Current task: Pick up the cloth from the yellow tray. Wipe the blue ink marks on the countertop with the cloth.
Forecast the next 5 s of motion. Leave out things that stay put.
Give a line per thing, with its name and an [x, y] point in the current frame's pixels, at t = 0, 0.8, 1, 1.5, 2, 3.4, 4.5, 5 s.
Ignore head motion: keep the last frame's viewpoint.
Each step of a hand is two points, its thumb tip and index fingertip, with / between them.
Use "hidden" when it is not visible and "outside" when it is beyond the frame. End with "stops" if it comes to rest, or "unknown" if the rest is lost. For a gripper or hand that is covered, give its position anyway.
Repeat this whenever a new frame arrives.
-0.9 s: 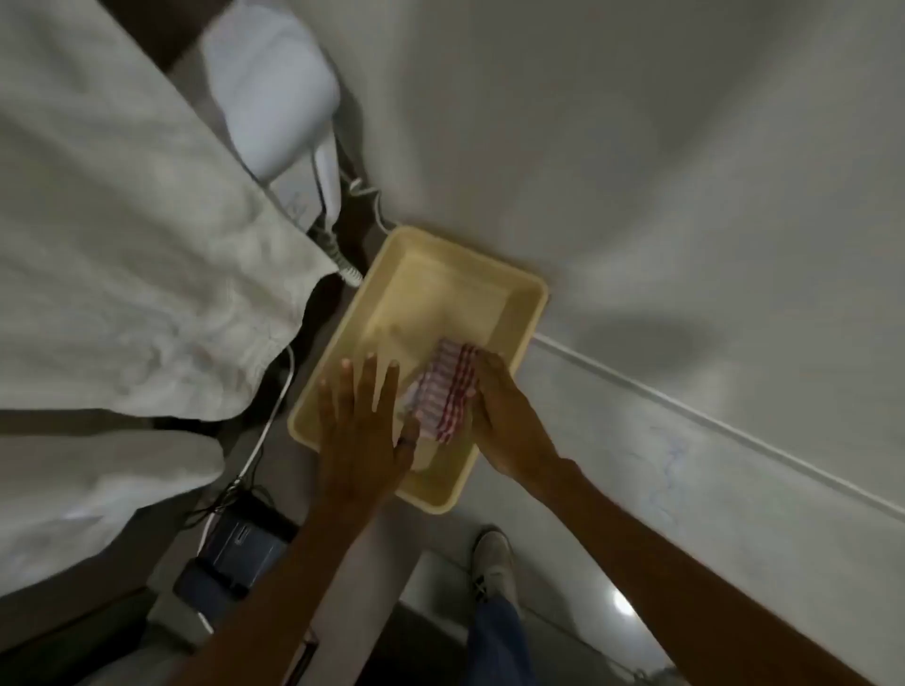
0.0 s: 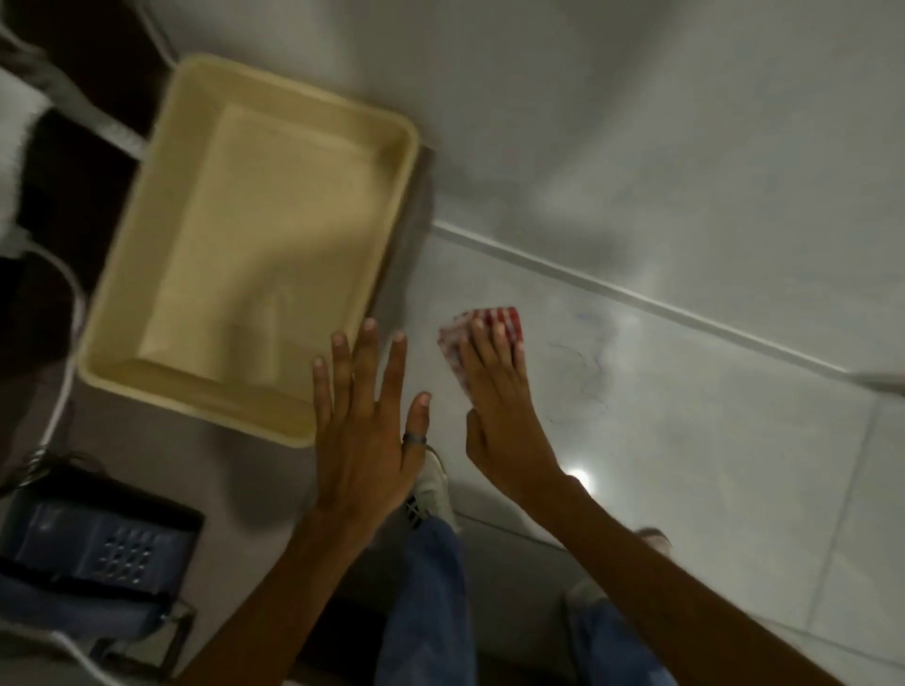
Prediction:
red and white checkered cloth: [478, 344] [605, 408] [600, 400] [601, 391] [588, 394] [601, 353] [557, 345] [567, 363]
left hand: [425, 394]/[391, 331] [534, 403]/[525, 369] [529, 388]/[520, 357] stops
right hand: [489, 409]/[469, 337] [591, 430]/[599, 398] [582, 417]/[594, 390] [583, 401]/[594, 376] [563, 404]/[576, 380] [585, 362]/[601, 336] [545, 357]/[551, 329] [551, 375]/[557, 349]

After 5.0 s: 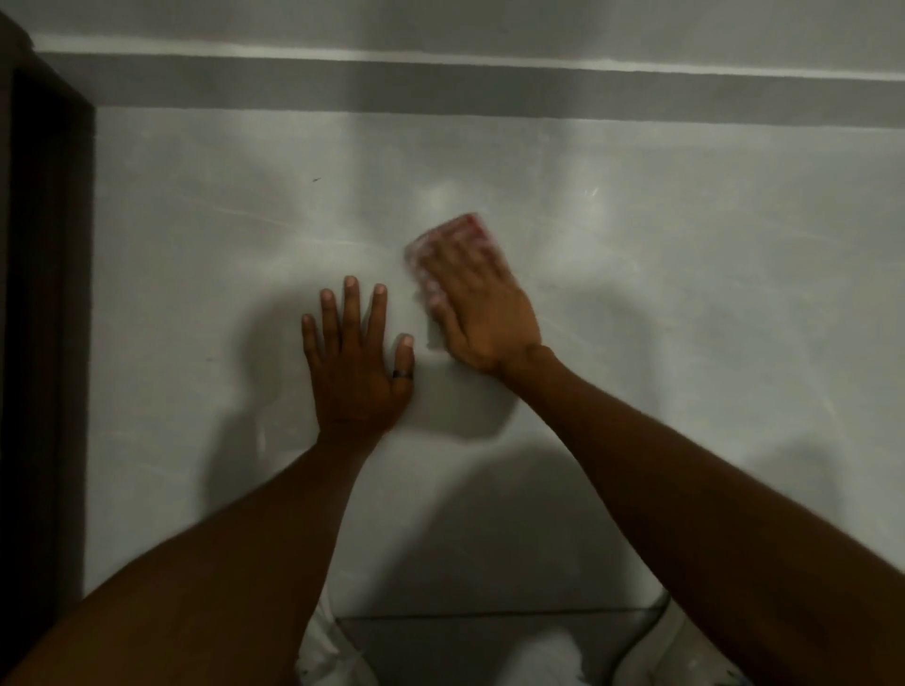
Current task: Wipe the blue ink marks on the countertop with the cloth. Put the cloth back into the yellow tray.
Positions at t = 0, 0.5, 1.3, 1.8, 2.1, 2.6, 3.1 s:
red and white checkered cloth: [457, 260] [546, 173] [548, 276] [528, 385] [593, 259] hidden hidden
right hand: [431, 293]/[429, 241] [508, 181]/[533, 141] [519, 302]/[525, 254] [525, 425]/[500, 384] [577, 248]/[575, 230] unknown

